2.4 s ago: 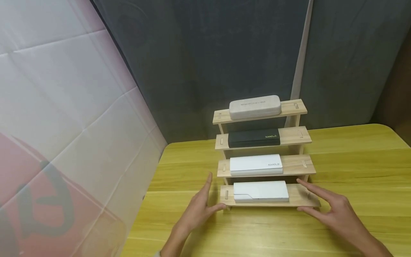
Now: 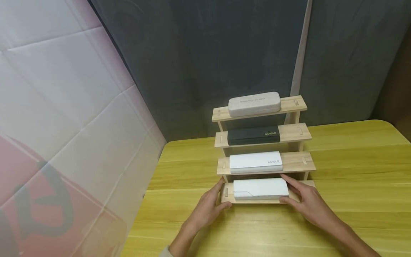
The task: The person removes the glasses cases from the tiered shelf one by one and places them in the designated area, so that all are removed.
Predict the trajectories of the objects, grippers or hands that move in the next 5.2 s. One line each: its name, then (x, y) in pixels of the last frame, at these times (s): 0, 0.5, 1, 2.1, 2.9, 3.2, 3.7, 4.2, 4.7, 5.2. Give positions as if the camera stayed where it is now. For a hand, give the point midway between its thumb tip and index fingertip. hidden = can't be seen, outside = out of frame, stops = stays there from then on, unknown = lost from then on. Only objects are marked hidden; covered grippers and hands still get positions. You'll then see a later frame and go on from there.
white glasses case with curved flap line: (261, 188) (261, 189) (261, 189) (261, 190) (264, 191) (268, 191) (278, 188) (291, 183) (306, 172) (319, 163)
right hand: (269, 184) (269, 185) (268, 185) (269, 187) (274, 188) (278, 187) (289, 184) (305, 181) (323, 173) (335, 165)

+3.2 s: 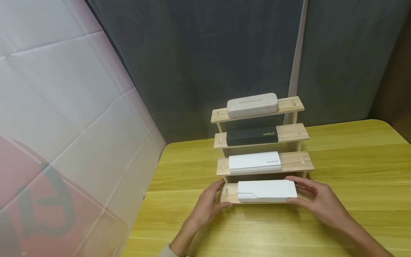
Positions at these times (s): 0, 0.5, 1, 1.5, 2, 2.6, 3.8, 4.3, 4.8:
white glasses case with curved flap line: (267, 191) (276, 187) (290, 183) (304, 171) (316, 162) (326, 159) (341, 156) (341, 149) (337, 145)
right hand: (277, 187) (288, 183) (303, 180) (321, 172) (332, 164) (342, 161) (355, 157) (354, 152) (348, 146)

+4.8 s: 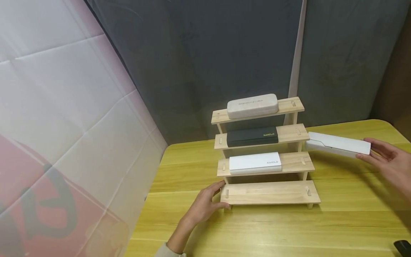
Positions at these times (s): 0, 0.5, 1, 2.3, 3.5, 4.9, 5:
right hand: (349, 147) (341, 146) (345, 145) (347, 137) (348, 135) (331, 137) (327, 140)

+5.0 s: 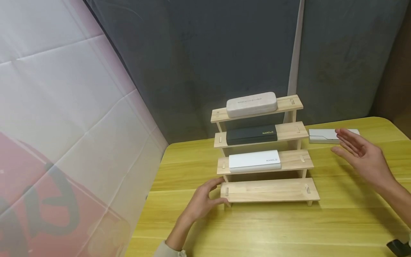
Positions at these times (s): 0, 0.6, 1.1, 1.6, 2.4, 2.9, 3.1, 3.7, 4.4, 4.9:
left hand: (218, 188) (212, 179) (211, 173) (213, 168) (215, 164) stops
right hand: (326, 138) (303, 153) (291, 157) (280, 159) (269, 158) (266, 158) stops

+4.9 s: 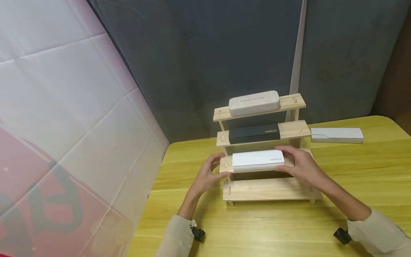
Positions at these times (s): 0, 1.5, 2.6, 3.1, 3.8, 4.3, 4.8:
white glasses case with corner logo: (258, 161) (258, 160) (265, 161) (274, 161) (293, 159) (306, 156) (318, 155)
right hand: (265, 158) (264, 159) (272, 161) (284, 160) (304, 157) (318, 156) (331, 155)

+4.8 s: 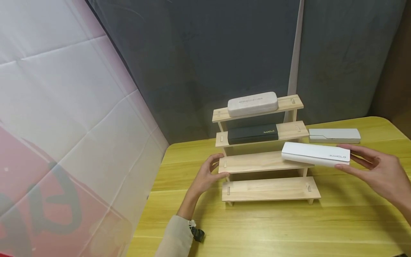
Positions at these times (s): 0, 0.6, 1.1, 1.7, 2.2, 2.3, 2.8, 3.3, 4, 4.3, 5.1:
white glasses case with corner logo: (316, 155) (321, 154) (325, 156) (336, 157) (339, 156) (341, 155) (344, 153) (345, 152) (339, 157) (338, 157) (339, 154)
right hand: (329, 155) (333, 154) (338, 155) (348, 157) (352, 156) (352, 156) (356, 155) (356, 153) (344, 155) (342, 157) (344, 153)

